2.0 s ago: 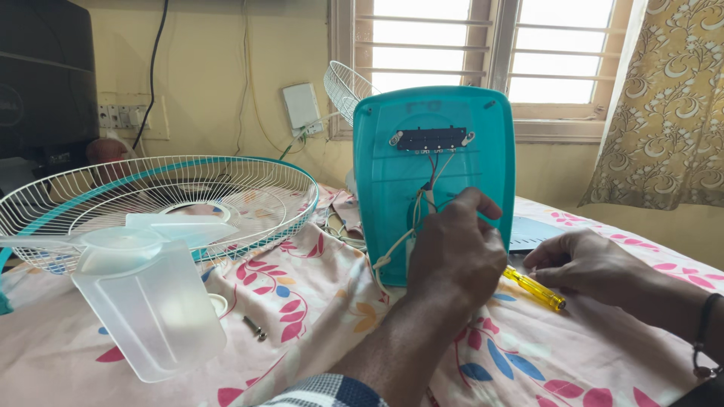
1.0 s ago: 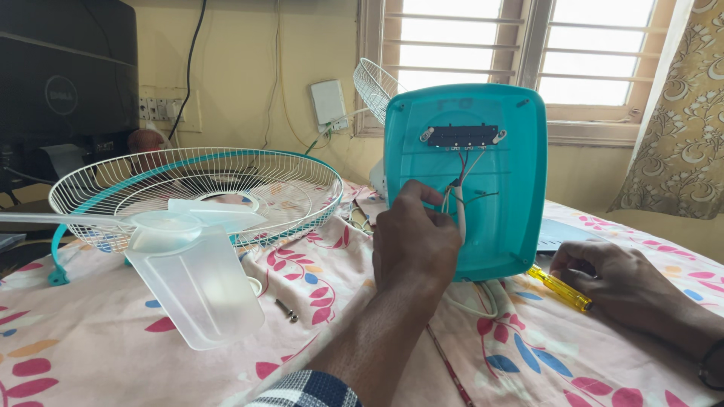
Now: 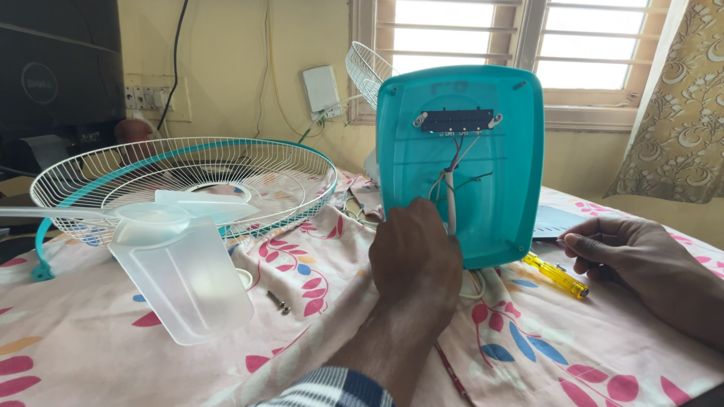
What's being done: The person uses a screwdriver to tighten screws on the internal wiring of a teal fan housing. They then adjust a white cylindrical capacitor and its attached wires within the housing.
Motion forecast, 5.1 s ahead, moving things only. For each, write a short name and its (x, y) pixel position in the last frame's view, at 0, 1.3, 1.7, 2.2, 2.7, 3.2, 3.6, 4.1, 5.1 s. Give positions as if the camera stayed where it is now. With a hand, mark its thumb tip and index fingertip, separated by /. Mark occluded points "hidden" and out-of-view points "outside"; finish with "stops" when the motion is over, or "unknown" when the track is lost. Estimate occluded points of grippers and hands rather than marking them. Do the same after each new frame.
white cylindrical capacitor with wires: hidden (448, 179) (451, 184) (456, 177) (460, 172) (451, 160) (457, 157) (464, 153) (463, 184)
left hand: (441, 236)/(427, 228) (468, 184)/(444, 183) (457, 189)/(447, 166) (446, 188)/(461, 166) (477, 183)/(461, 157) (467, 173)/(448, 143) (459, 173)/(473, 148) (467, 166)/(462, 133) (468, 168)/(438, 126)
right hand: (572, 240)/(564, 249) (509, 185)/(502, 193) (507, 186)/(500, 197) (511, 164)/(502, 170) (522, 186)/(514, 185) (494, 190)/(479, 194) (508, 157)/(497, 161) (505, 158)/(499, 156) (488, 187)/(480, 194)

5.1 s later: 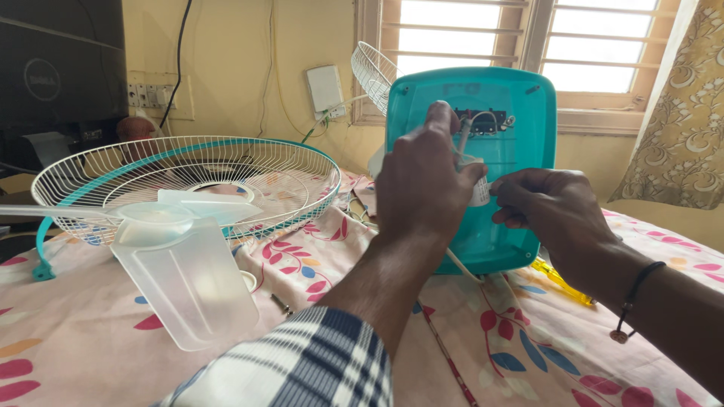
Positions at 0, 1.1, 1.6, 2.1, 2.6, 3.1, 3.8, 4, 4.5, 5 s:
left hand: (483, 168)/(453, 125) (478, 174)/(370, 83) (480, 179)/(384, 80) (482, 176)/(384, 76) (482, 173)/(380, 82) stops
right hand: (501, 188)/(492, 195) (495, 190)/(488, 194) (492, 191)/(487, 194) (491, 187)/(487, 195) (491, 187)/(487, 195) (511, 198)/(505, 194) (499, 190)/(504, 185) (497, 191)/(499, 186) (493, 191)/(495, 187) (488, 190)/(495, 188)

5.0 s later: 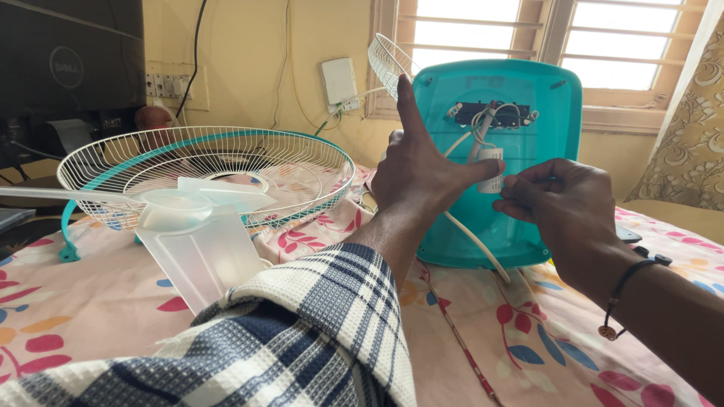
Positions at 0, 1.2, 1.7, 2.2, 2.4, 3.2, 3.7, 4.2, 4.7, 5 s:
left hand: (500, 170)/(398, 76) (515, 177)/(464, 143) (513, 169)/(461, 151) (518, 170)/(465, 144) (515, 168)/(460, 144) (510, 172)/(469, 151) (512, 177)/(472, 149) (515, 180)/(476, 148) stops
right hand: (507, 185)/(514, 184) (516, 178)/(519, 186) (510, 181)/(503, 192) (518, 174)/(509, 191) (519, 187)/(520, 188) (512, 177)/(506, 197) (511, 185)/(521, 183) (513, 179)/(517, 190) (509, 183)/(518, 193) (510, 185)/(520, 188)

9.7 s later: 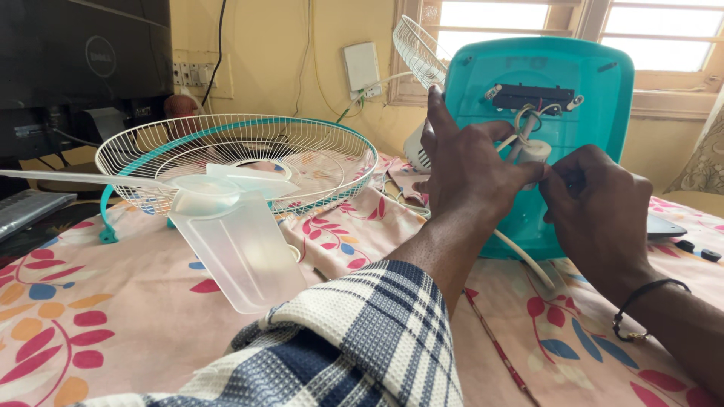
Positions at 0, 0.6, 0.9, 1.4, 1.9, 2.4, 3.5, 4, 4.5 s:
yellow-handled screwdriver: hidden hidden hidden hidden hidden hidden (596, 252) (675, 177) (643, 191)
left hand: (549, 172)/(514, 128) (553, 170)/(512, 129) (556, 170)/(511, 133) (551, 167)/(507, 131) (548, 170)/(512, 130) (552, 171)/(516, 130) (549, 157)/(500, 141) (547, 159)/(500, 146) (547, 158)/(493, 138)
right hand: (544, 169)/(555, 178) (553, 165)/(541, 179) (548, 169)/(553, 165) (545, 167)/(559, 169) (540, 170)/(554, 177) (547, 164)/(549, 178) (600, 253)/(618, 250) (669, 195)/(680, 188) (632, 183)/(639, 173)

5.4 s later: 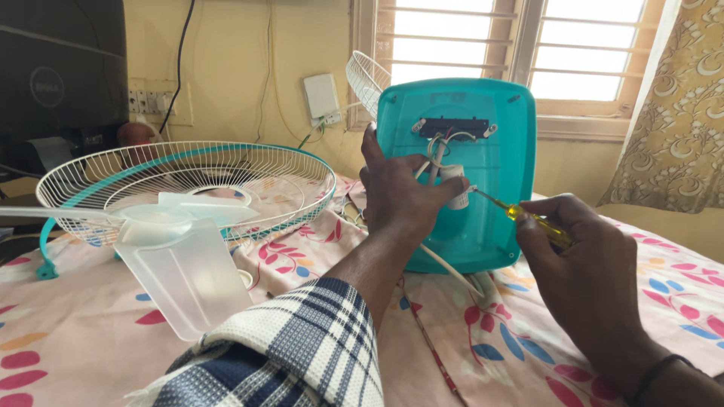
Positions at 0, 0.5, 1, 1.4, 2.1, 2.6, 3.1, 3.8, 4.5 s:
yellow-handled screwdriver: (534, 222) (521, 220) (504, 219) (515, 218) (517, 227) (522, 231) (493, 212) (507, 224) (513, 222)
right hand: (525, 218)/(529, 212) (502, 217)/(516, 214) (514, 211)/(507, 224) (514, 196)/(514, 213) (505, 204)/(502, 215) (525, 207)/(508, 206) (490, 217)/(506, 219) (494, 234)/(520, 228) (522, 217)/(505, 238)

